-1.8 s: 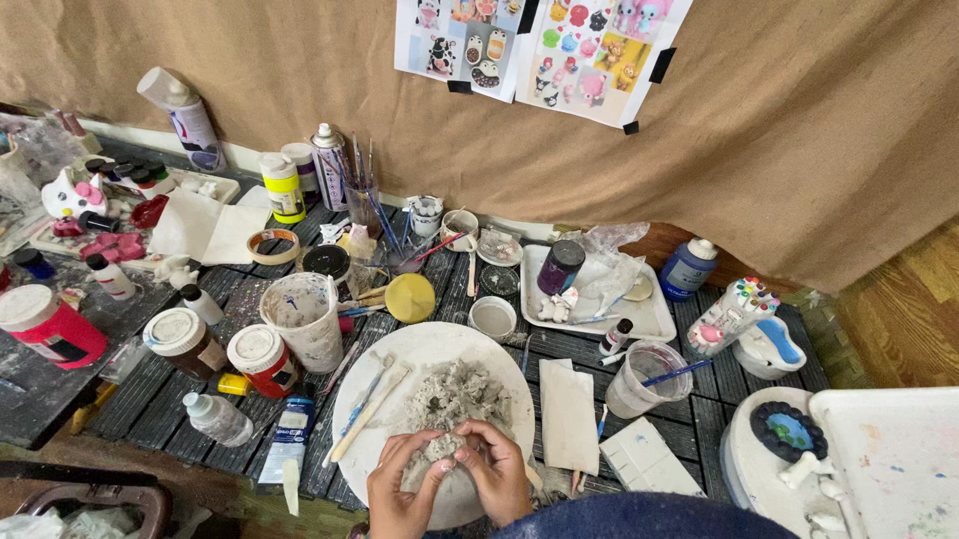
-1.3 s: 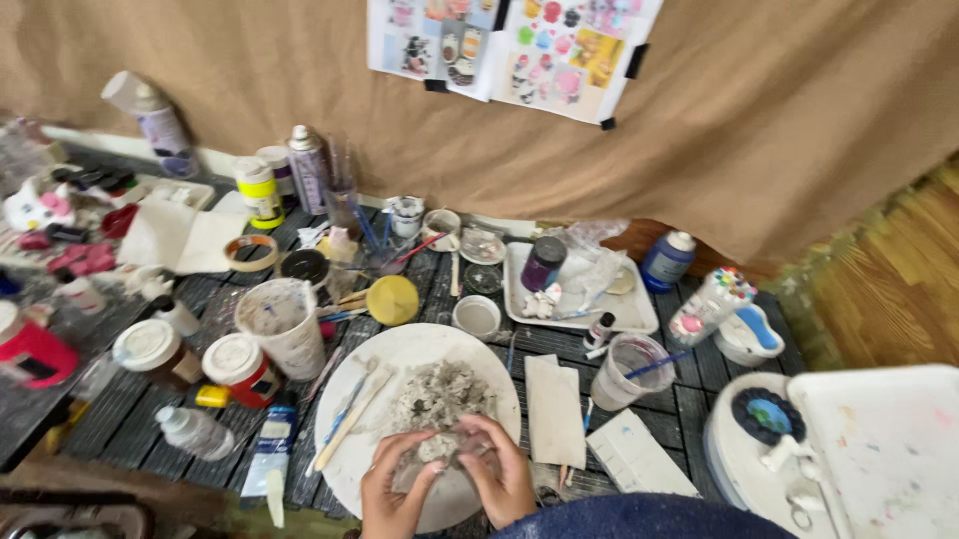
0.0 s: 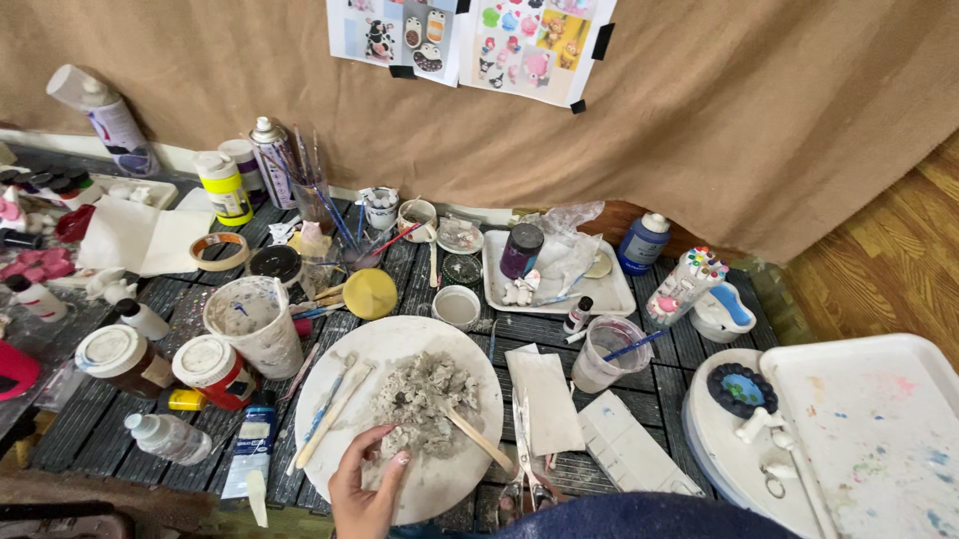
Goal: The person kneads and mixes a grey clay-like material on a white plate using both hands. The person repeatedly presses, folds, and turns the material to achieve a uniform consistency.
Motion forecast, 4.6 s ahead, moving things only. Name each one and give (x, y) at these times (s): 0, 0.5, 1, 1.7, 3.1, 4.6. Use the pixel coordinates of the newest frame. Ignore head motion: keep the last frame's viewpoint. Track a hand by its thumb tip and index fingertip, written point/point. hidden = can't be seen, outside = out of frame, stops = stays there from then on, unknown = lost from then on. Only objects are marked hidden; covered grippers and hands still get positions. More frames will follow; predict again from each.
black-handled metal scissors: (526, 467) (452, 459) (414, 470) (421, 454) (420, 471) (427, 461)
left hand: (403, 456)/(388, 431) (395, 441)/(387, 416) (385, 418)/(388, 397) (390, 407)/(386, 382) (390, 417)/(378, 396) (401, 413)/(397, 393)
right hand: (489, 480)/(490, 467) (453, 471)/(434, 474) (398, 500)/(399, 478) (417, 461)/(407, 479) (411, 495)/(399, 482) (408, 473)/(412, 482)

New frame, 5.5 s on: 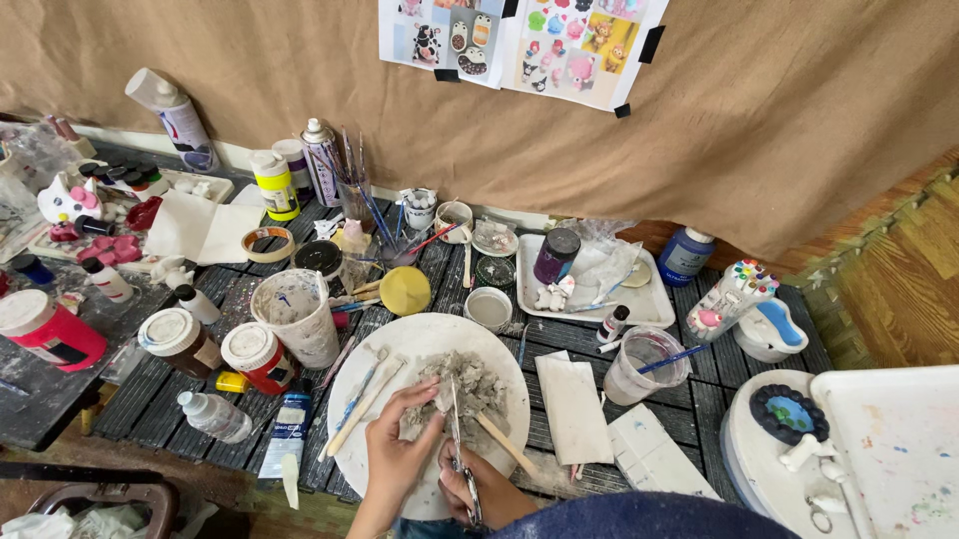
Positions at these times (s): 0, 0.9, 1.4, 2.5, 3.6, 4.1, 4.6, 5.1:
left hand: (440, 416)/(435, 394) (433, 407)/(432, 392) (424, 400)/(429, 385) (430, 403)/(427, 378) (434, 403)/(436, 395) (422, 393)/(422, 380) (425, 390)/(416, 368) (443, 410)/(436, 385)

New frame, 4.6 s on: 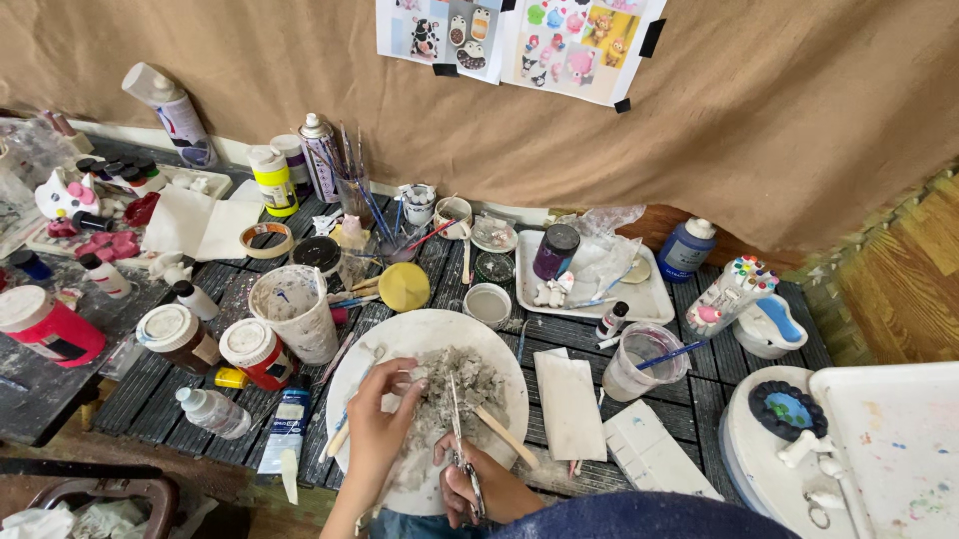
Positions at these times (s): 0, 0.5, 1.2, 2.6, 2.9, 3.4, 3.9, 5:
black-handled metal scissors: (460, 454) (454, 448) (584, 452) (547, 422) stops
flat wooden sculpting tool: (505, 434) (505, 434) (505, 434) (494, 414) (504, 402) (476, 424) (487, 430) (481, 401)
left hand: (420, 386)/(411, 364) (438, 405)/(431, 379) (412, 432)/(404, 401) (417, 417)/(412, 400) (418, 417)/(412, 395) (424, 420)/(415, 393) (429, 428)/(411, 391) (434, 425)/(423, 397)
right hand: (445, 461)/(439, 466) (447, 456)/(441, 475) (570, 459)/(584, 425) (522, 430)/(514, 414) (540, 425)/(535, 397) (504, 451)/(491, 433) (518, 457)/(515, 455) (490, 419)/(502, 403)

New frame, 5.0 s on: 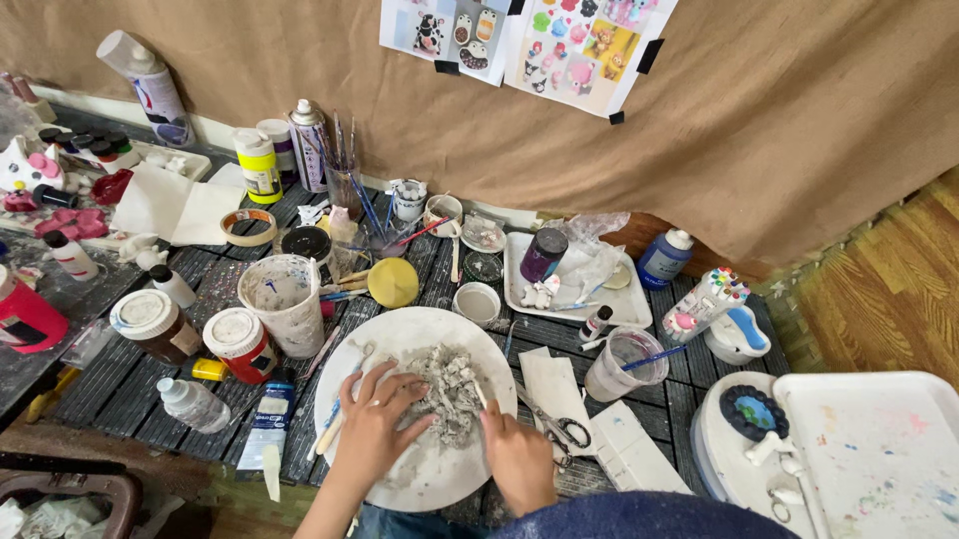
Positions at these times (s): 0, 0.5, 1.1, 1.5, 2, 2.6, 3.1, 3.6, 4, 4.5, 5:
grey clay-like material: (444, 391) (447, 397) (440, 409) (443, 408) (425, 410) (419, 415) (429, 412) (430, 407) (429, 404) (436, 405) (439, 404)
flat wooden sculpting tool: (482, 400) (476, 410) (502, 433) (511, 431) (539, 422) stops
blue-stained sculpting tool: (357, 368) (347, 373) (378, 338) (362, 349) (362, 349) (362, 349) (362, 349) (355, 364) stops
pale wooden modelling stick: (331, 431) (346, 387) (383, 348) (368, 359) (368, 359) (368, 359) (368, 359) (361, 374) stops
left hand: (431, 422)/(422, 394) (431, 418)/(428, 396) (404, 429)/(406, 397) (429, 431)/(422, 401) (378, 417)/(382, 398) (347, 403)/(361, 394) (357, 410)/(363, 398) (401, 430)/(401, 419) stops
right hand: (484, 419)/(495, 404) (477, 442)/(490, 420) (534, 457)/(532, 451) (536, 452)/(538, 424) (452, 407)/(450, 387) (456, 400)/(445, 386) (449, 405)/(448, 394) (448, 399)/(449, 381) (446, 393)/(448, 378) (455, 395)/(451, 383) (458, 384)/(469, 374)

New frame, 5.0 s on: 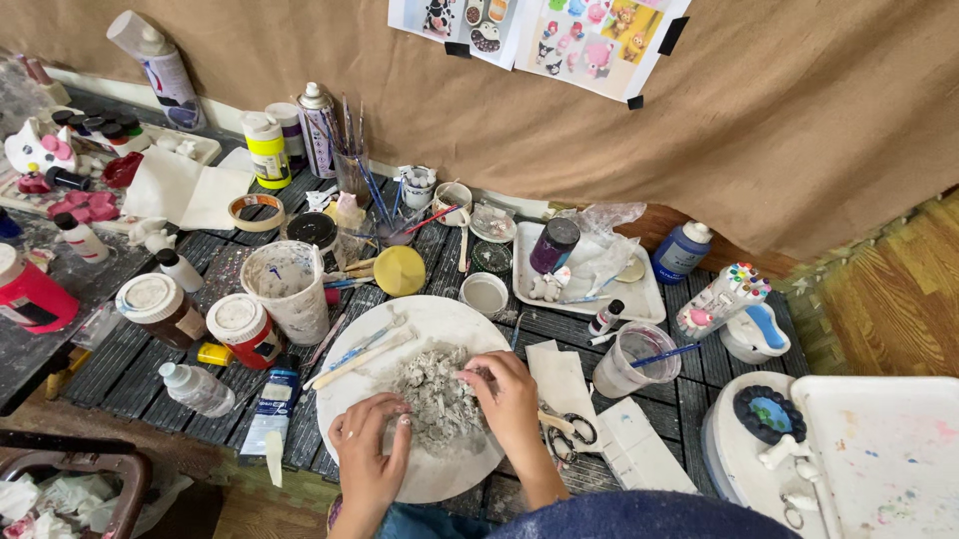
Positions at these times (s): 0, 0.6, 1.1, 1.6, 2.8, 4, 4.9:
flat wooden sculpting tool: (548, 419) (548, 419) (548, 419) (548, 419) (548, 419) (453, 413) (483, 416)
left hand: (405, 422)/(404, 411) (403, 422)/(402, 409) (405, 422)/(401, 409) (405, 420)/(402, 409) (443, 413)/(439, 398) (454, 421)/(459, 408) (393, 380)/(395, 367)
right hand: (459, 375)/(471, 365) (464, 365)/(449, 349) (453, 380)/(454, 359) (453, 411)/(464, 405) (459, 386)/(452, 371) (467, 433)/(454, 430) (499, 445)/(491, 442)

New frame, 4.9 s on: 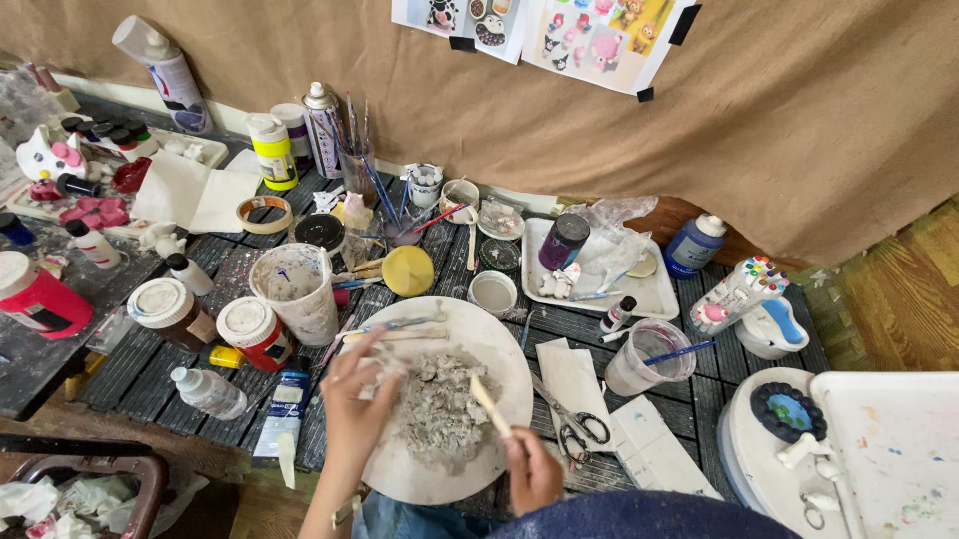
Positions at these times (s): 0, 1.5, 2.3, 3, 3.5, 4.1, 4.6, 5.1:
flat wooden sculpting tool: (493, 412) (488, 375) (483, 367) (473, 339) stops
blue-stained sculpting tool: (394, 323) (394, 323) (394, 323) (394, 323) (394, 323) (394, 323) (394, 323) (366, 343)
pale wooden modelling stick: (399, 335) (399, 335) (399, 335) (399, 335) (399, 335) (399, 335) (399, 335) (375, 352)
left hand: (401, 377)/(404, 365) (428, 416)/(424, 393) (431, 414)/(414, 395) (435, 420)/(428, 407) (413, 415)/(420, 399) (415, 421)/(404, 407) (422, 421)/(404, 415) (432, 443)/(417, 420)
right hand: (510, 440)/(502, 436) (471, 423)/(463, 406) (510, 389)/(510, 373) (459, 387)/(461, 362) (452, 385)/(454, 364) (491, 361)/(485, 333) (462, 422)/(461, 381) (465, 404)/(460, 384)

